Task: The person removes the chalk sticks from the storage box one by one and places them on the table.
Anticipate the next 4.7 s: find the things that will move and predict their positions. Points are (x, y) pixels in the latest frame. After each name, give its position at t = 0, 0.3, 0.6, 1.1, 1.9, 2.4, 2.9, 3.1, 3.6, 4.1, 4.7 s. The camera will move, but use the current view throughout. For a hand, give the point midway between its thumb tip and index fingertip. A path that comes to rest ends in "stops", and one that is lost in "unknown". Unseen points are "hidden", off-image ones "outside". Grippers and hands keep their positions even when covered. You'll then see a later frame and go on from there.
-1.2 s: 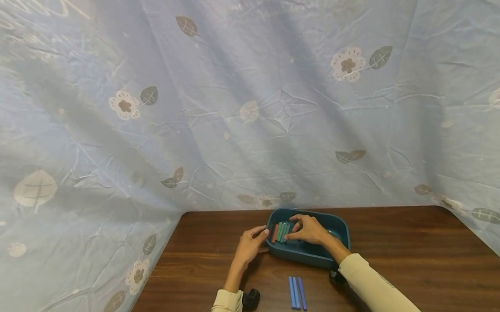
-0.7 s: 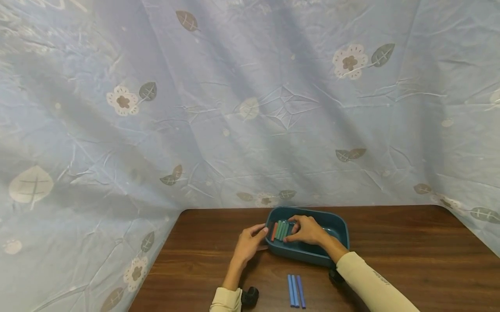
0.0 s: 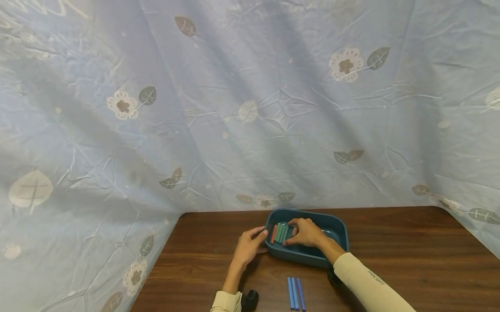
dark green chalk stick: (285, 233) (285, 233) (284, 231) (283, 229) (292, 239) (297, 253) (299, 274) (300, 280) (303, 290) (304, 293) (304, 295)
right hand: (285, 233) (285, 231) (284, 229) (282, 227) (290, 237) (296, 252) (298, 272) (299, 278) (302, 286) (301, 290) (301, 292)

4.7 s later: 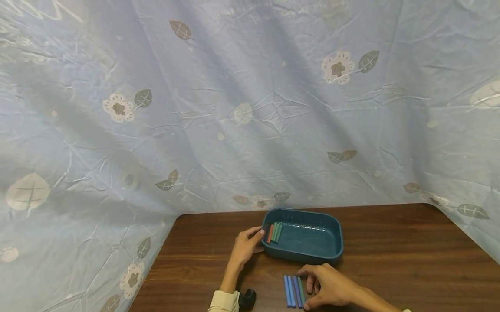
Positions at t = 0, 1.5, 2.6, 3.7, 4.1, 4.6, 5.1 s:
right hand: (298, 288) (288, 248) (277, 228) stops

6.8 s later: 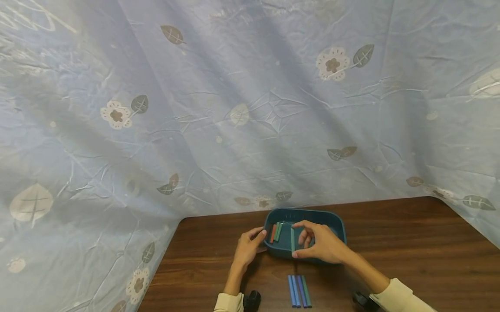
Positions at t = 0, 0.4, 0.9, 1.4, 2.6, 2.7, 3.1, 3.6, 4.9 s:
teal green chalk stick: (293, 241) (297, 251) (301, 265) (308, 282) (313, 291) stops
right hand: (292, 239) (295, 248) (299, 262) (306, 278) (308, 288) (308, 288) (307, 287) (305, 282) (291, 228)

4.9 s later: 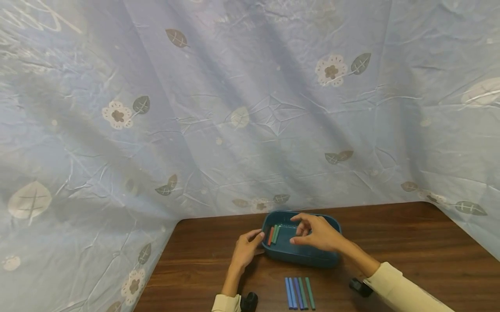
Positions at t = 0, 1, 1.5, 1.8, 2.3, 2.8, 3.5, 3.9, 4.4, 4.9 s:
light green chalk stick: (277, 234) (277, 234) (277, 234) (277, 234) (276, 233) (276, 232) (276, 223) (275, 223) (279, 230) (286, 243)
right hand: (290, 229) (279, 231) (276, 230) (275, 233) (273, 232) (274, 231) (274, 223) (273, 222) (278, 229) (285, 241)

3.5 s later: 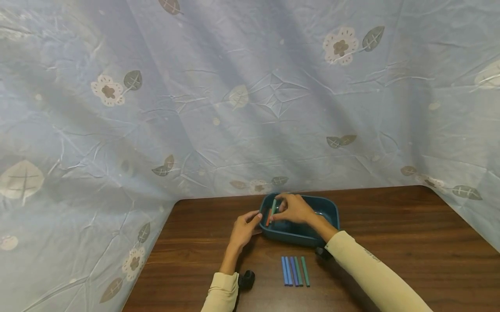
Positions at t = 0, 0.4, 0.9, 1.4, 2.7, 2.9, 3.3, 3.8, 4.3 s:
light green chalk stick: (274, 207) (274, 207) (278, 214) (285, 227) (304, 255) (306, 259) (308, 265) (310, 269) (310, 270)
right hand: (272, 207) (272, 206) (277, 213) (284, 225) (303, 252) (306, 256) (307, 261) (308, 266) (308, 268)

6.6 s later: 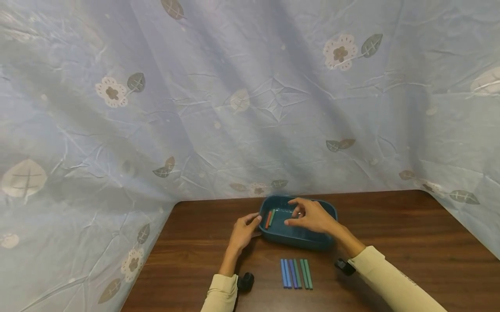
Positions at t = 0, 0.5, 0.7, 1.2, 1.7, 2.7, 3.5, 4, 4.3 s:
right hand: (286, 212) (283, 210) (280, 210) (276, 210) (272, 212) (271, 215) (271, 212) (272, 211) (278, 210)

